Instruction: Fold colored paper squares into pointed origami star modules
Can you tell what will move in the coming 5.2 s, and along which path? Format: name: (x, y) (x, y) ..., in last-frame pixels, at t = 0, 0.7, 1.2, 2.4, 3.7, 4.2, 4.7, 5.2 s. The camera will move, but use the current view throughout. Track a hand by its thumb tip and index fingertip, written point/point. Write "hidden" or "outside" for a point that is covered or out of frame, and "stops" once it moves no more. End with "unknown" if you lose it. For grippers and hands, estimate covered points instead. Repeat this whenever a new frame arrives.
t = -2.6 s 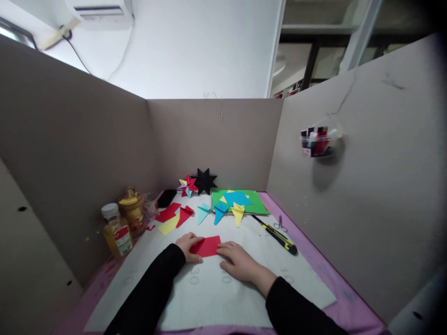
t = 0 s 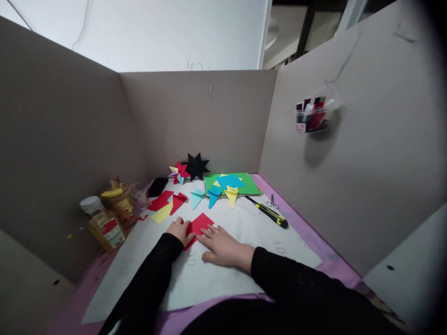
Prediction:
left hand: (194, 234)/(190, 223) (186, 255)/(194, 224) (197, 231)/(197, 228) (195, 234)/(199, 224) (194, 237)/(197, 226) (187, 218)/(186, 213) (190, 223)/(187, 212) (196, 234)/(199, 226)
right hand: (201, 262)/(196, 237) (211, 232)/(212, 220) (213, 226)/(207, 218) (212, 247)/(204, 247) (206, 229)/(202, 220) (205, 229)/(202, 219) (201, 244)/(197, 216) (211, 218)/(208, 207)

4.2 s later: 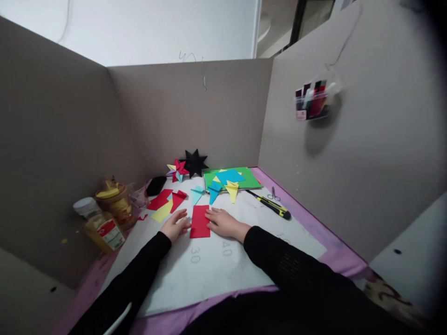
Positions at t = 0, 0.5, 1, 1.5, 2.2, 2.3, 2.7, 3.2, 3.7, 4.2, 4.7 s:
red paper square: (200, 221) (199, 225) (198, 224) (192, 225) (196, 229) stops
left hand: (188, 216)/(187, 211) (191, 220)/(188, 210) (198, 231)/(200, 223) (189, 242)/(194, 236) (198, 257)/(204, 247) (199, 256)/(204, 248) (198, 254)/(208, 248) (197, 243)/(204, 232) (195, 244)/(204, 234) (197, 244)/(205, 234) (195, 245)/(208, 238)
right hand: (207, 226)/(203, 216) (204, 241)/(198, 213) (213, 214)/(209, 203) (209, 231)/(200, 228) (214, 233)/(209, 235) (211, 229)/(209, 233) (206, 222)/(210, 227) (206, 220)/(206, 224) (206, 220)/(208, 226) (204, 223)/(208, 226) (204, 223)/(207, 225)

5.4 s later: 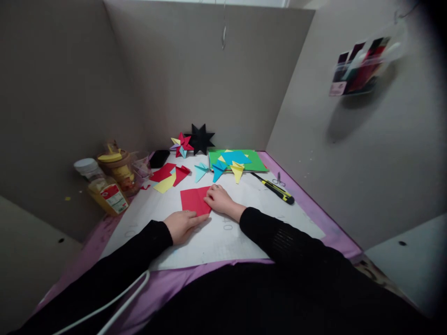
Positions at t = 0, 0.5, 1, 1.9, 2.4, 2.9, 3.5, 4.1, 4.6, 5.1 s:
red paper square: (196, 202) (197, 202) (196, 202) (196, 202) (199, 202) (198, 201) (198, 202) (198, 203) (208, 198) (209, 200)
left hand: (197, 226)/(209, 218) (198, 226)/(208, 218) (197, 226)/(209, 220) (195, 220)/(203, 207) (190, 218)/(201, 201) (190, 219)/(203, 203) (193, 219)/(206, 212) (181, 198)/(171, 183) (204, 221)/(208, 206) (210, 233)/(212, 212)
right hand: (205, 198)/(207, 199) (206, 197)/(207, 198) (206, 197)/(207, 198) (206, 198)/(207, 198) (209, 217)/(204, 221) (217, 209)/(213, 214) (221, 198)/(214, 195) (214, 209)/(207, 212) (220, 207)/(211, 213) (218, 206)/(204, 207)

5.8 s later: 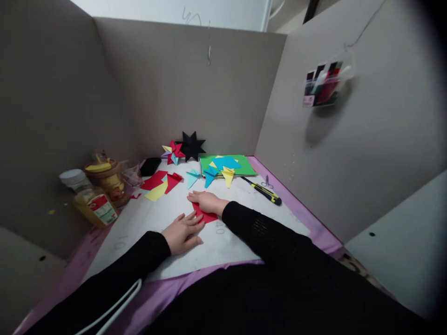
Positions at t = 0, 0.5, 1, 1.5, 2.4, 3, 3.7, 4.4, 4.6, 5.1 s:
red paper square: (203, 207) (202, 207) (202, 207) (202, 208) (202, 207) (187, 213) (185, 213) (181, 207) stops
left hand: (202, 241)/(208, 224) (202, 244)/(209, 227) (202, 244)/(209, 227) (197, 233)/(201, 215) (193, 232)/(196, 212) (178, 220)/(187, 209) (193, 237)/(194, 222) (176, 224)/(182, 220) (182, 225)/(186, 221) (183, 218)/(185, 220)
right hand: (198, 205)/(187, 199) (204, 211)/(191, 212) unknown

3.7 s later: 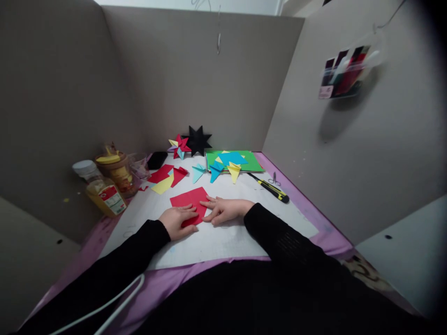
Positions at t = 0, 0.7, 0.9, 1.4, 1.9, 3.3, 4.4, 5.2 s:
left hand: (197, 230)/(199, 215) (181, 216)/(187, 213) (186, 217)/(191, 214) (188, 211)/(190, 213) (187, 207)/(181, 214) (185, 204)/(183, 210) stops
right hand: (214, 226)/(205, 224) (214, 201)/(207, 190) (211, 209)/(200, 198) (213, 219)/(201, 217) (211, 219)/(199, 214) (212, 225)/(196, 213) (213, 226)/(198, 218) (200, 234)/(189, 210)

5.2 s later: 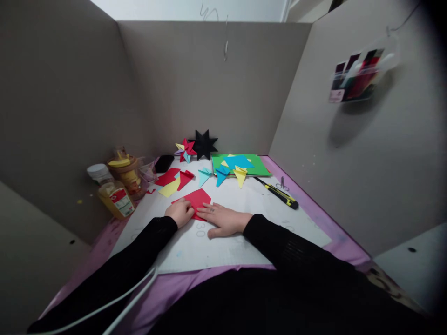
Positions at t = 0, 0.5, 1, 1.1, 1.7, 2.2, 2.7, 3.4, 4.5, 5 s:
left hand: (192, 208)/(190, 213) (192, 208)/(190, 213) (192, 207)/(190, 213) (192, 207)/(190, 213) (192, 208)/(190, 212) (192, 207)/(191, 212) (193, 209)/(196, 206) (198, 214)/(200, 212) (202, 219)/(201, 212) (203, 218)/(201, 213)
right hand: (207, 239)/(196, 213) (209, 238)/(196, 217) (207, 237)/(197, 215) (207, 237)/(196, 214) (207, 237)/(196, 216) (208, 237)/(196, 216) (207, 237)/(196, 217) (213, 233)/(202, 223) (215, 222)/(205, 223) (212, 226)/(205, 229)

